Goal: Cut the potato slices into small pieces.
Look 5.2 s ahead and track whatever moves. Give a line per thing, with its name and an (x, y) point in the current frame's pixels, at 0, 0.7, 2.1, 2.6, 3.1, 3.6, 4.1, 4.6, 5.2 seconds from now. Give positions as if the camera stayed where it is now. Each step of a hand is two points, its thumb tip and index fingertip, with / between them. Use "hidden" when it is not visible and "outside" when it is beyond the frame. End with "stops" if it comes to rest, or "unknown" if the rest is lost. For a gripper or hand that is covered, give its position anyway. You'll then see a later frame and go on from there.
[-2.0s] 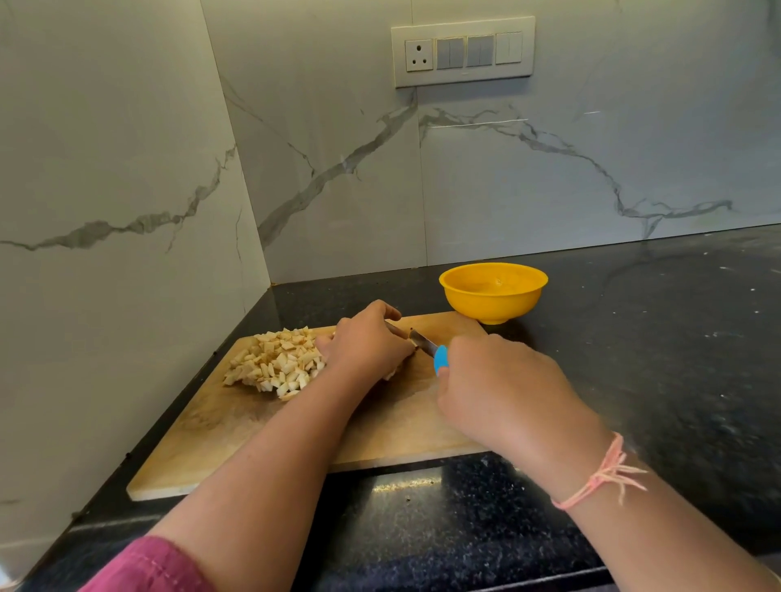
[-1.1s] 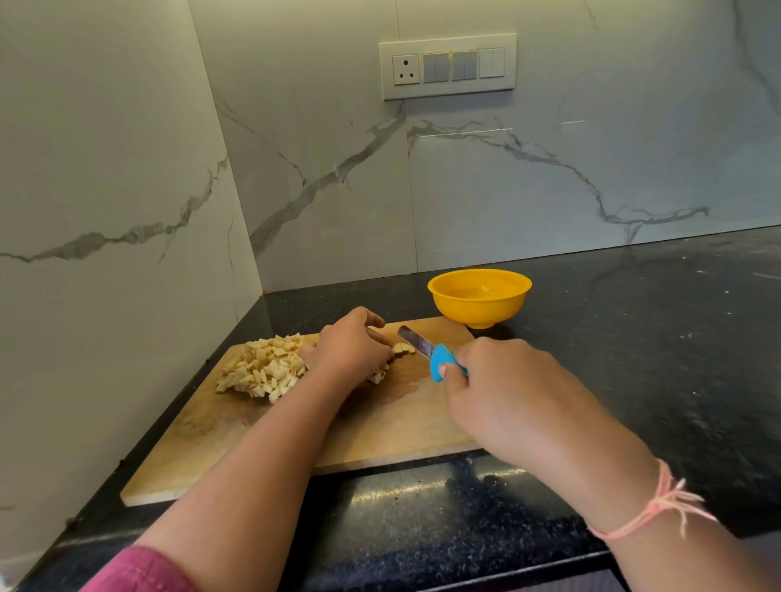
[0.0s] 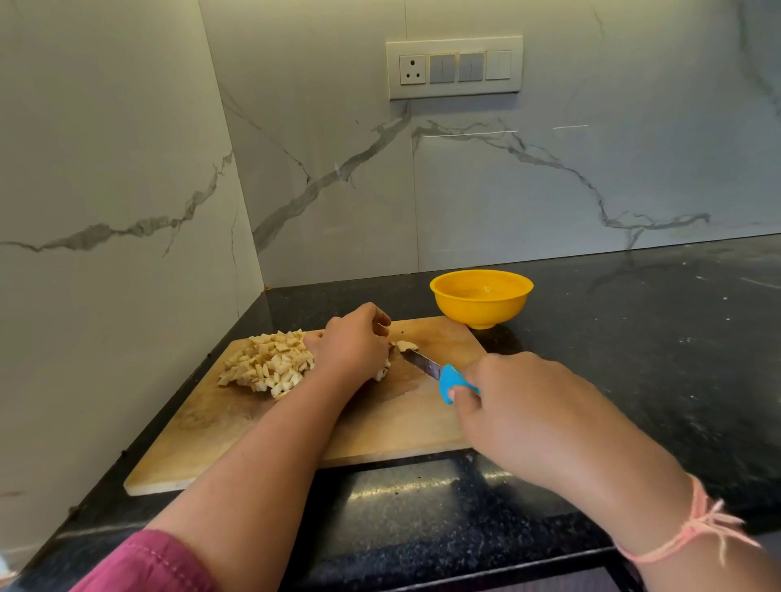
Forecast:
blue-handled knife: (450, 381) (454, 362) (456, 389) (434, 371) (432, 374) (443, 375) (429, 368) (427, 373) (433, 375)
left hand: (382, 334)/(389, 316) (389, 335)/(404, 324) (399, 336)/(400, 323) (393, 337)/(396, 318) (386, 333)/(389, 312) (385, 338)/(382, 313) (387, 337)/(382, 312) (383, 339)/(381, 313) (381, 340)/(375, 316)
right hand: (443, 374)/(452, 378) (448, 352)/(458, 357) (449, 387)/(467, 398) (428, 369)/(436, 385) (431, 377)/(449, 395) (440, 371)/(444, 371) (426, 356)/(430, 361) (424, 371)/(429, 374) (430, 368)/(437, 371)

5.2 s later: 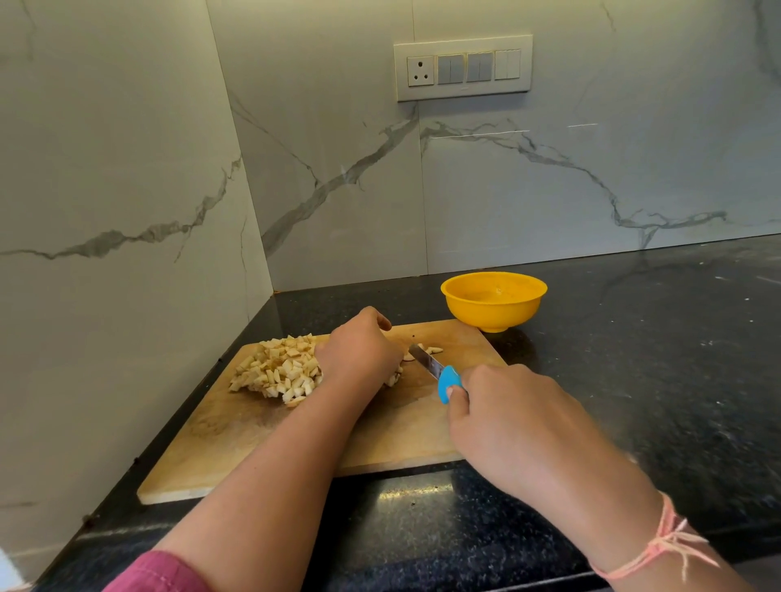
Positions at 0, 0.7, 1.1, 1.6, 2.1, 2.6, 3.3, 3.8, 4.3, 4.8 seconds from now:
blue-handled knife: (448, 381) (439, 386) (475, 374) (473, 376) (474, 379) (467, 382) (435, 378) (438, 362) (429, 361) (430, 359)
left hand: (392, 344)/(385, 320) (395, 341)/(391, 326) (391, 333)/(395, 320) (414, 343)/(413, 325) (414, 345)/(415, 327) (410, 352)/(413, 336) (388, 317)/(390, 311) (323, 278)/(323, 275) (250, 299)/(262, 311) (254, 300)/(269, 319)
right hand: (445, 375)/(451, 377) (436, 390)/(437, 386) (470, 362)/(476, 368) (473, 362)/(475, 367) (474, 366)/(468, 364) (462, 382)/(463, 370) (429, 372)/(440, 376) (434, 354)/(450, 358) (419, 356)/(439, 368) (418, 349)/(437, 356)

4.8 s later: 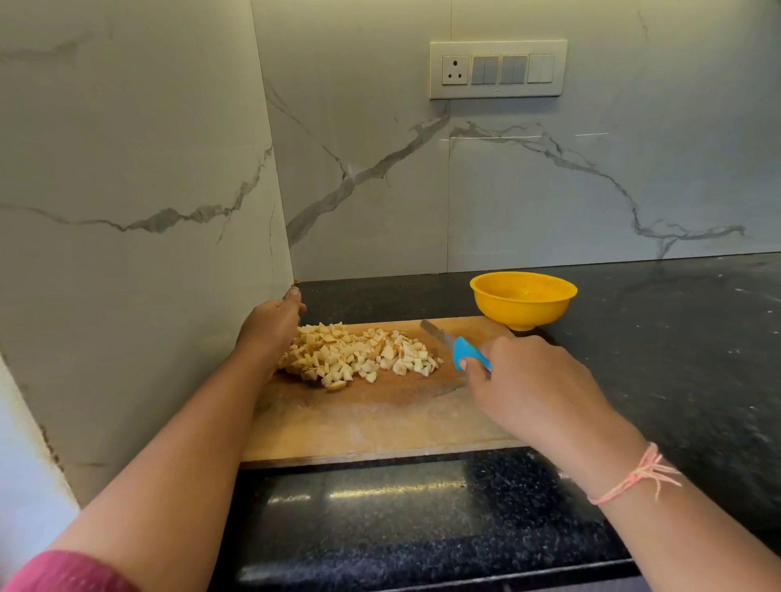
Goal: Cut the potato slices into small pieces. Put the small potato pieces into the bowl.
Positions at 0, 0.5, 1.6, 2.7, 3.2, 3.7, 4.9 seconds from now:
blue-handled knife: (464, 352) (462, 348) (618, 352) (588, 374) stops
yellow plastic bowl: (524, 300) (524, 300) (524, 300) (510, 298) (461, 288) (402, 288) (417, 286)
chopped potato pieces: (351, 353) (351, 353) (351, 353) (351, 353) (351, 353) (351, 353) (330, 342)
left hand: (290, 286)/(301, 306) (290, 284)/(302, 304) (284, 283)/(295, 304) (291, 278)/(301, 303) (294, 275)/(302, 300) (298, 284)/(315, 312) (298, 284)/(327, 310)
right hand: (462, 340)/(477, 348) (468, 331)/(470, 327) (655, 368)/(648, 343) (528, 313)/(527, 305) (468, 275)/(490, 289) (395, 278)/(397, 287) (325, 333)/(332, 317)

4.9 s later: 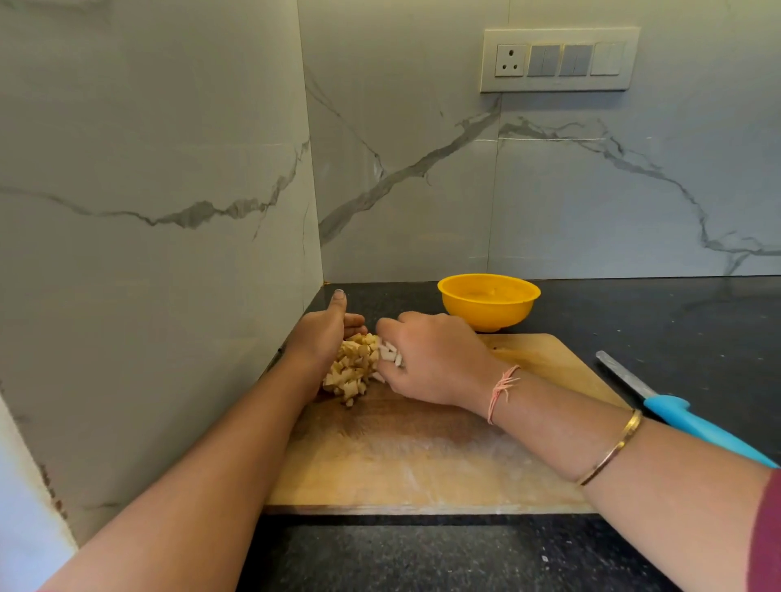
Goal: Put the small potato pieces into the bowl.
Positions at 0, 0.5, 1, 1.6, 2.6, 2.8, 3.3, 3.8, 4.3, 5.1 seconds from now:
chopped potato pieces: (372, 359) (464, 284) (485, 283) (418, 375) (338, 360) (342, 352) (425, 262) (467, 281) (396, 364) (396, 364)
left hand: (335, 289)/(365, 319) (339, 287)/(367, 319) (338, 289)/(367, 321) (348, 288)/(370, 318) (294, 290)/(334, 311) (295, 289)/(337, 311) (301, 289)/(340, 310) stops
right hand: (366, 347)/(373, 329) (436, 268)/(430, 280) (469, 262)/(476, 273) (481, 262)/(479, 272) (321, 369)/(336, 358) (329, 353)/(352, 357) (420, 250)/(415, 271) (468, 271)/(472, 280) (464, 262)/(472, 274) (462, 304)/(452, 315)

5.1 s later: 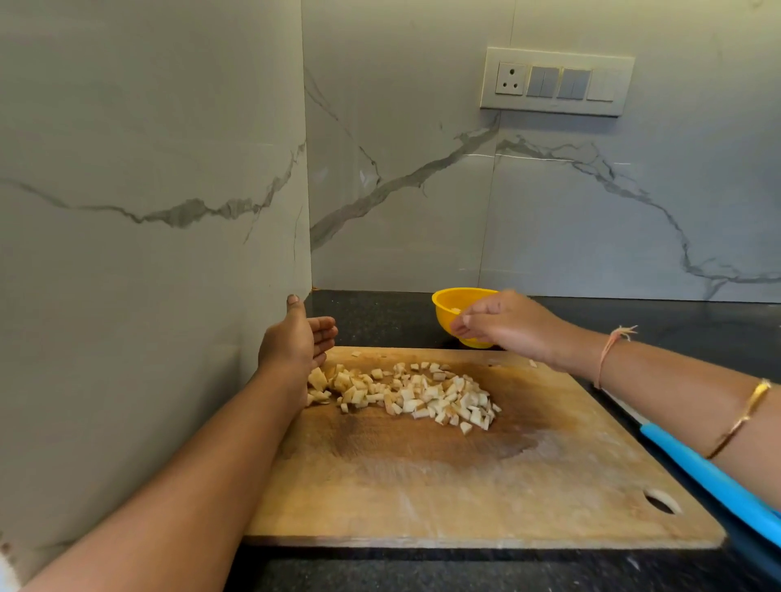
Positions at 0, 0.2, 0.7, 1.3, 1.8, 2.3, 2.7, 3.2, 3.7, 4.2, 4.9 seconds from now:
chopped potato pieces: (412, 393) (412, 393) (412, 393) (435, 374) (488, 278) (473, 309) (473, 309) (352, 387) (367, 389) (406, 393) (398, 400)
left hand: (293, 295)/(335, 319) (294, 295)/(337, 320) (292, 295)/(336, 322) (294, 296)/(335, 321) (297, 294)/(336, 318) (297, 292)/(339, 315) (294, 294)/(337, 317) (272, 296)/(319, 317) (267, 299)/(314, 318) (266, 298)/(311, 316) (271, 296)/(317, 317)
right hand: (459, 319)/(448, 331) (490, 350)/(485, 365) (387, 410)/(379, 358) (416, 356)/(428, 362) (470, 259)/(469, 271) (469, 275)/(470, 278) (481, 284)/(471, 283) (325, 344)/(322, 344) (341, 395)/(331, 392) (350, 349)/(339, 345) (392, 392)/(381, 395)

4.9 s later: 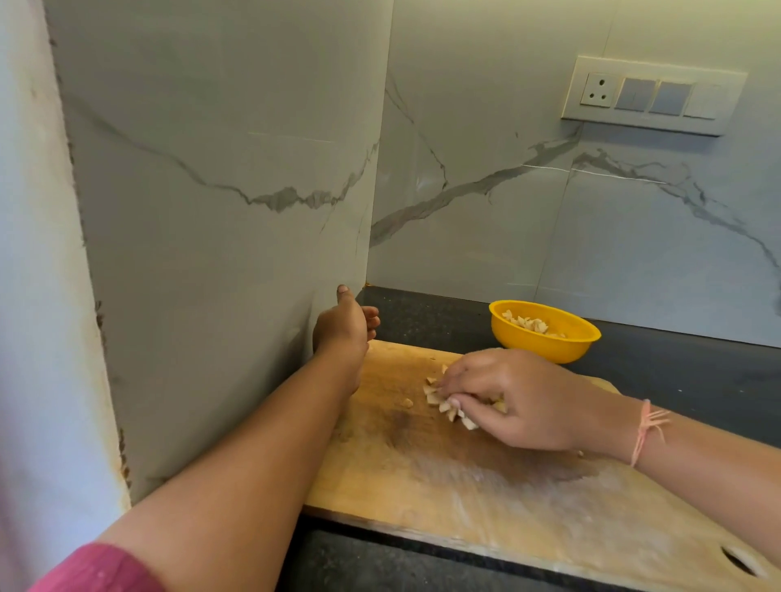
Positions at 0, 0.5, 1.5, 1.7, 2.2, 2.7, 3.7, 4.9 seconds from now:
chopped potato pieces: (455, 404) (451, 390) (540, 298) (531, 321) stops
left hand: (336, 286)/(376, 311) (340, 285)/(378, 311) (350, 283)/(386, 313) stops
right hand: (449, 395)/(435, 397) (418, 387)/(419, 368) (528, 260)/(526, 290) (528, 290)/(527, 301) (498, 283)/(488, 286) (495, 358)/(464, 356) (467, 340)/(467, 342) (456, 332)/(453, 325)

